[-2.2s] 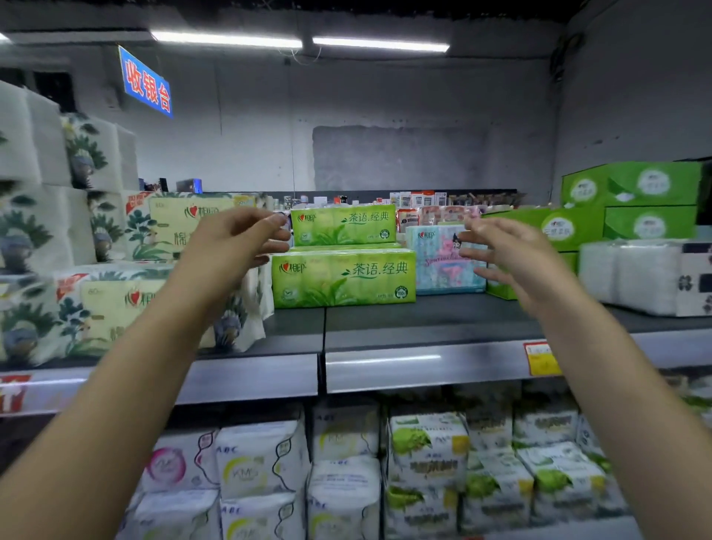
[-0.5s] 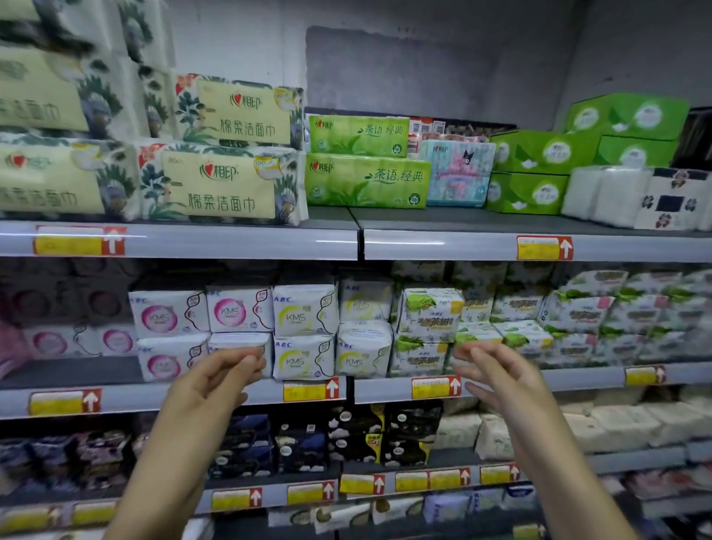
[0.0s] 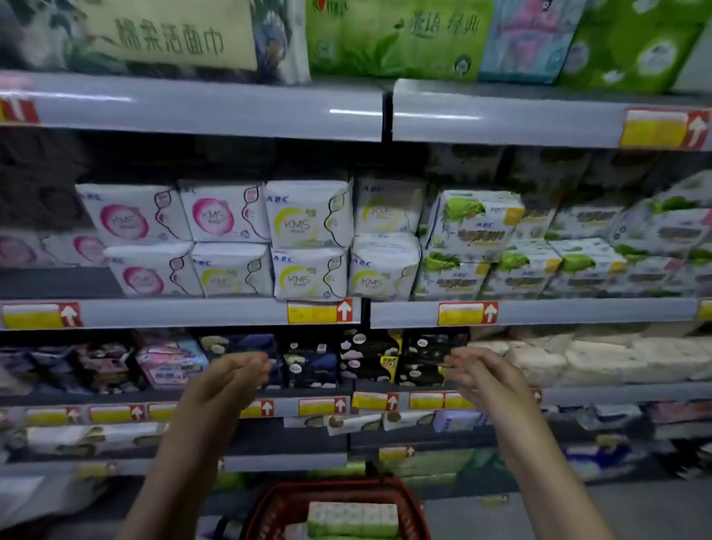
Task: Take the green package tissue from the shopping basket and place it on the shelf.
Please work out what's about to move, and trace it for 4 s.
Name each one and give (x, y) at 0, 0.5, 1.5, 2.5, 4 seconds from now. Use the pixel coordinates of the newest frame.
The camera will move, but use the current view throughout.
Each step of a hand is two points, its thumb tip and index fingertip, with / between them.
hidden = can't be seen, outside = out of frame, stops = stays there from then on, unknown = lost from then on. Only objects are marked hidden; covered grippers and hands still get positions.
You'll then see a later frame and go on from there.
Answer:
green tea-print tissue pack: (353, 519) (353, 519) (347, 519) (342, 526) (318, 455)
left hand: (278, 359)/(280, 358) (262, 472)/(266, 470) outside outside (213, 474)/(232, 418)
right hand: (462, 353)/(449, 352) (422, 461)/(414, 464) (376, 535)/(383, 503) outside/(374, 527) (414, 424)/(412, 371)

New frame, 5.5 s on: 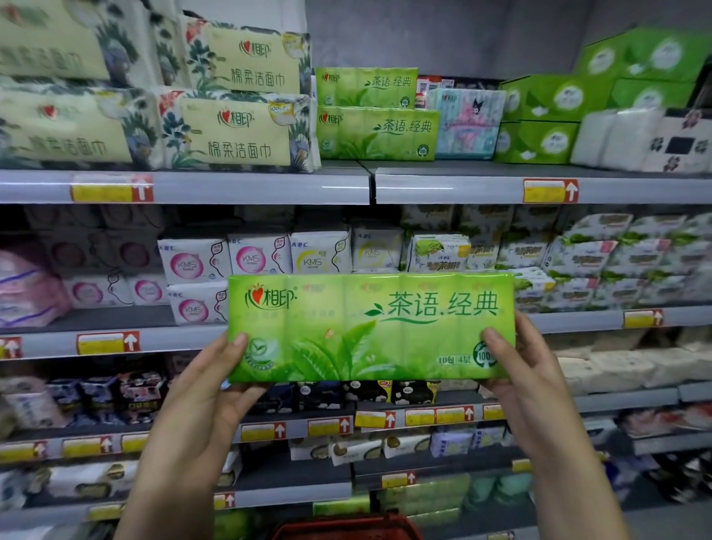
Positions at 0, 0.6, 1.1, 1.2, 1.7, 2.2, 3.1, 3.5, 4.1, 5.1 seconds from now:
green tea-print tissue pack: (372, 327) (360, 303) (432, 246) (447, 236) (470, 195) (473, 97) (429, 60) (401, 86) (393, 98) (389, 124)
left hand: (246, 341)/(245, 323) (240, 334)/(249, 317) (324, 276)/(313, 270) (340, 266)/(325, 261) (371, 220)/(343, 219) (348, 128)/(341, 127) (346, 73)/(334, 75) (330, 102)/(319, 93) (326, 107)/(310, 97) (324, 115)/(314, 109)
right hand: (507, 356)/(494, 301) (490, 331)/(502, 284) (509, 256)/(520, 235) (520, 247)/(523, 225) (531, 215)/(522, 195) (536, 119)/(522, 106) (469, 80)/(473, 62) (440, 112)/(440, 96) (431, 114)/(436, 100) (429, 141)/(435, 123)

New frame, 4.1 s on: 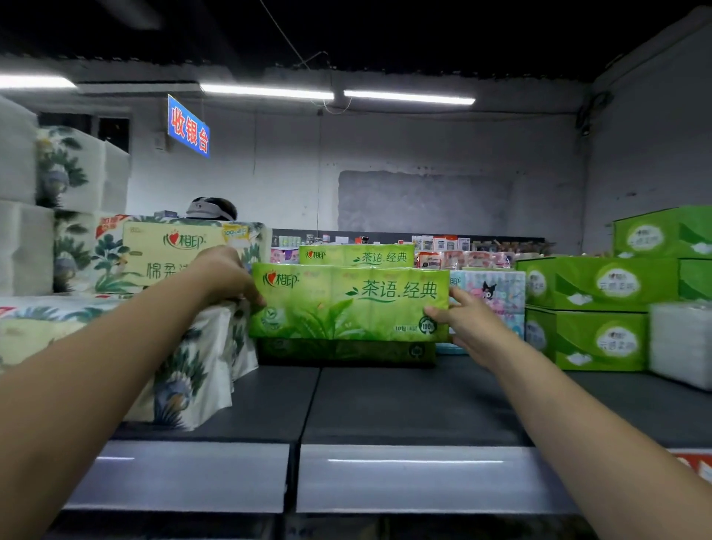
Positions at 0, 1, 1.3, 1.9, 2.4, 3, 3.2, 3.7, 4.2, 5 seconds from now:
green tea-print tissue pack: (349, 303) (345, 335) (346, 336) stops
left hand: (270, 305)/(244, 295) (268, 314)/(258, 304) (266, 317)/(255, 307) (267, 300)/(263, 297) (261, 228)/(258, 228) (259, 205)/(253, 208) (230, 222)/(228, 224) (208, 309)/(212, 312) outside unknown
right hand: (421, 309)/(429, 288) (422, 345)/(432, 315) (422, 346)/(430, 318) (415, 324)/(427, 316) (444, 279)/(449, 276) (432, 275)/(440, 265) (449, 237)/(446, 236) (531, 306)/(526, 322) (576, 505)/(558, 533) outside

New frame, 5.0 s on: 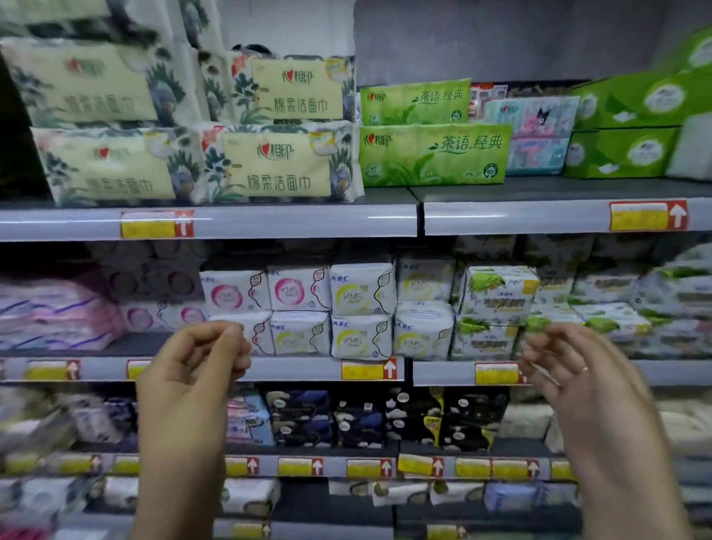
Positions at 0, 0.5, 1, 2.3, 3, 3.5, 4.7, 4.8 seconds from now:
green tea-print tissue pack: hidden outside outside outside outside outside (424, 482) (430, 464)
left hand: (229, 322)/(243, 333) (260, 389)/(266, 396) (326, 472)/(332, 478) outside outside outside (353, 483)/(355, 478) (353, 471)/(352, 461)
right hand: (565, 322)/(548, 327) (535, 393)/(518, 396) (494, 484)/(490, 469) outside outside outside (514, 502)/(506, 474) (527, 489)/(515, 458)

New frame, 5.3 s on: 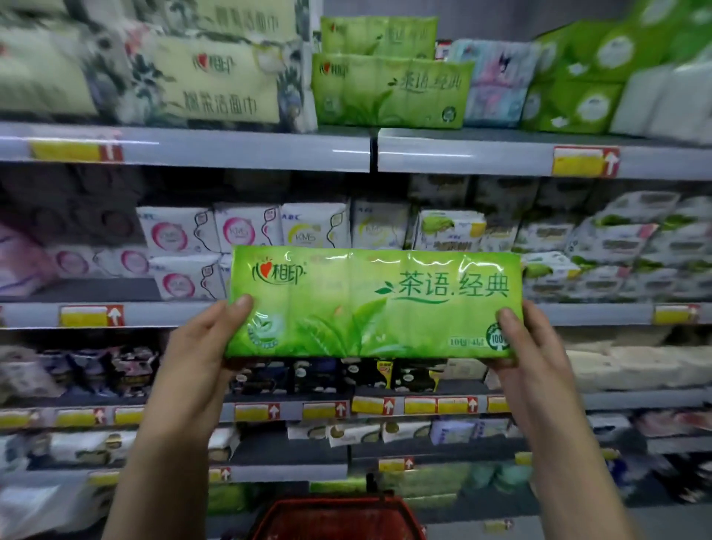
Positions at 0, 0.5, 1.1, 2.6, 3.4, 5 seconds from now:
green tea-print tissue pack: (375, 303) (380, 254) (402, 212) (447, 21) (397, 75) (397, 93)
left hand: (253, 303)/(273, 300) (204, 264)/(236, 249) (236, 208)/(247, 224) (353, 16)/(343, 2) (327, 67)/(311, 66) (360, 41)/(344, 44)
right hand: (513, 328)/(500, 291) (606, 290)/(584, 230) (623, 256)/(607, 201) (526, 32)/(541, 8) (461, 82)/(470, 62) (501, 43)/(495, 45)

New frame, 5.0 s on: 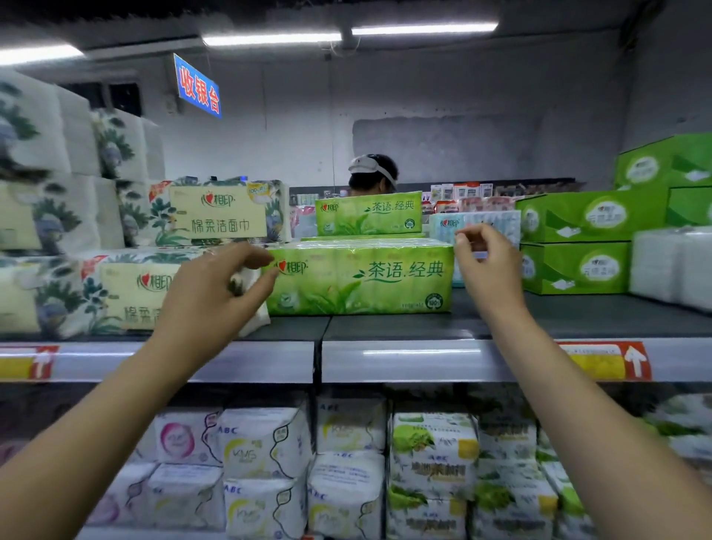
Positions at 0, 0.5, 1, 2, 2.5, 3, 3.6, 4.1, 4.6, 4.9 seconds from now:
left hand: (279, 266)/(274, 262) (194, 303)/(213, 309) (15, 451)/(41, 455) outside outside outside outside unknown
right hand: (459, 234)/(453, 236) (492, 253)/(479, 273) (429, 400)/(392, 425) outside outside outside outside unknown

